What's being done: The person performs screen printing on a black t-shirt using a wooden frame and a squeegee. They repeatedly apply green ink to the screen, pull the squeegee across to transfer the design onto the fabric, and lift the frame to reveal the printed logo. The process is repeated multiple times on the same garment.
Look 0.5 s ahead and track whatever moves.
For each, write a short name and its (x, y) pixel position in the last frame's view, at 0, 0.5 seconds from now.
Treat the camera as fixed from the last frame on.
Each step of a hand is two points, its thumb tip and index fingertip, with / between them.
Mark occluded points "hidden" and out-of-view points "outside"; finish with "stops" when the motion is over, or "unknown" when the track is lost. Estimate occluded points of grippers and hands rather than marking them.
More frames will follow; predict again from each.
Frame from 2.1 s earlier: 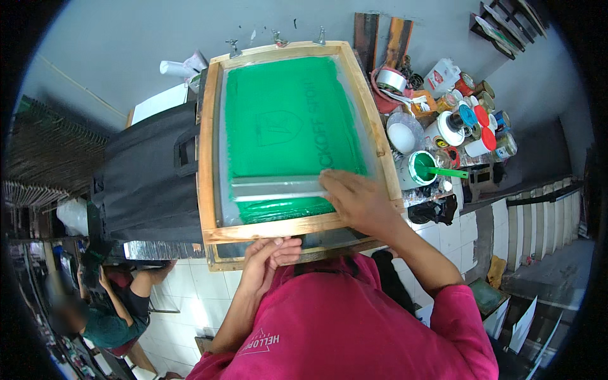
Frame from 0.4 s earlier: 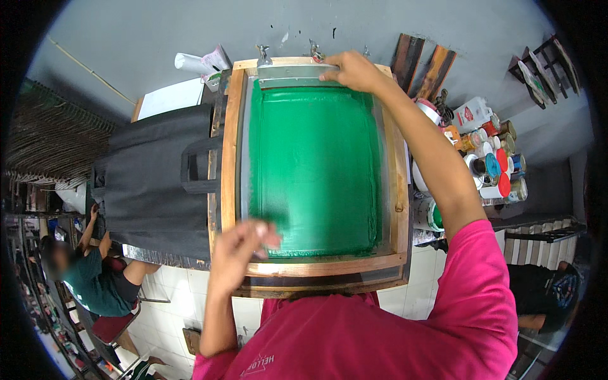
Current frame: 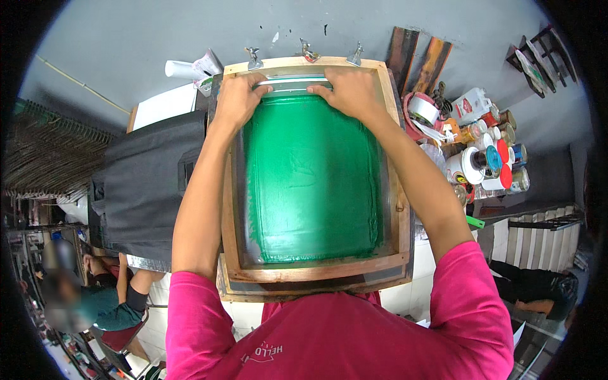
metal squeegee: (295, 85) (300, 146)
left hand: (269, 87)/(263, 80) (273, 148)/(265, 139)
right hand: (310, 91)/(332, 83) (318, 149)/(342, 138)

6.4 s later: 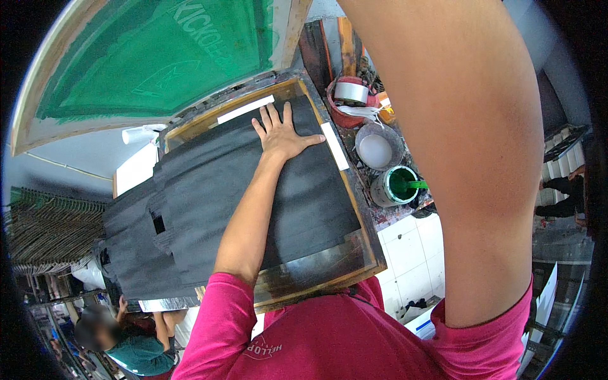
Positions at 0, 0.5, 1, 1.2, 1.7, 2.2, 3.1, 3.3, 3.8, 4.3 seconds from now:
wooden screen printing frame: hidden hidden (156, 85) (185, 184) (257, 179) (261, 181) (253, 187) stops
metal squeegee: hidden hidden hidden (127, 170) (252, 241) (245, 223) (205, 117) (217, 125) (232, 180) (264, 266)
black fabric tote bag: (266, 195) (261, 197) (253, 200) (122, 331) stops

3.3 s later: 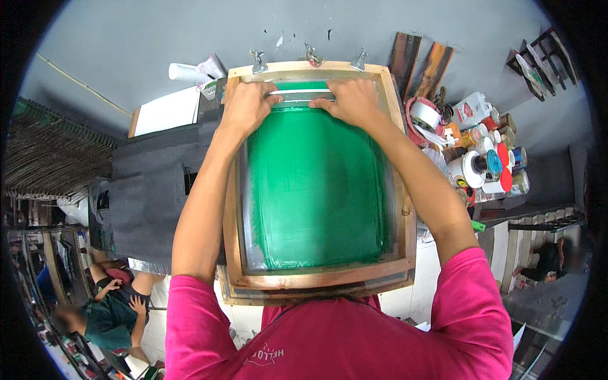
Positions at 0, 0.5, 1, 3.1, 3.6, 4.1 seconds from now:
metal squeegee: (298, 96) (306, 161) (314, 261) hidden hidden hidden
left hand: (281, 99)/(274, 93) (286, 166)/(278, 157) (288, 273)/(285, 262) (389, 149)/(371, 103) (396, 148)/(368, 100) (410, 131)/(374, 84)
right hand: (312, 107)/(334, 95) (320, 171)/(344, 154) (338, 262)/(348, 251) unknown

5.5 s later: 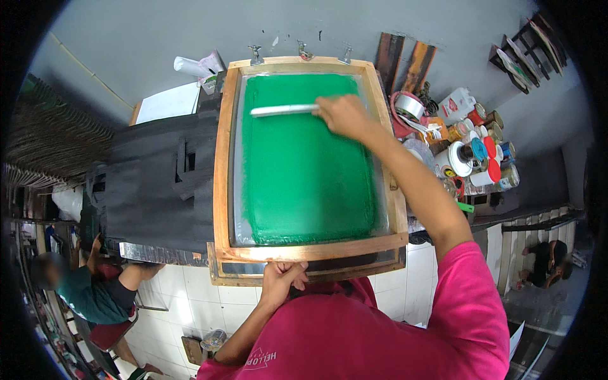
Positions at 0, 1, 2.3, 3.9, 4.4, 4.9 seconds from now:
wooden screen printing frame: (308, 155) (308, 156) (322, 140) hidden hidden hidden
metal squeegee: (296, 110) (295, 109) (319, 183) hidden hidden hidden
black fabric tote bag: hidden hidden hidden (305, 169) (309, 168) (338, 162)
left hand: (303, 262)/(305, 275) (275, 108)/(269, 100) (238, 247)/(135, 229) (373, 135)/(351, 94) (379, 133)/(349, 92) (379, 89)/(355, 68)
right hand: (318, 114)/(323, 109) (308, 115)/(330, 106) (381, 202)/(383, 183) unknown

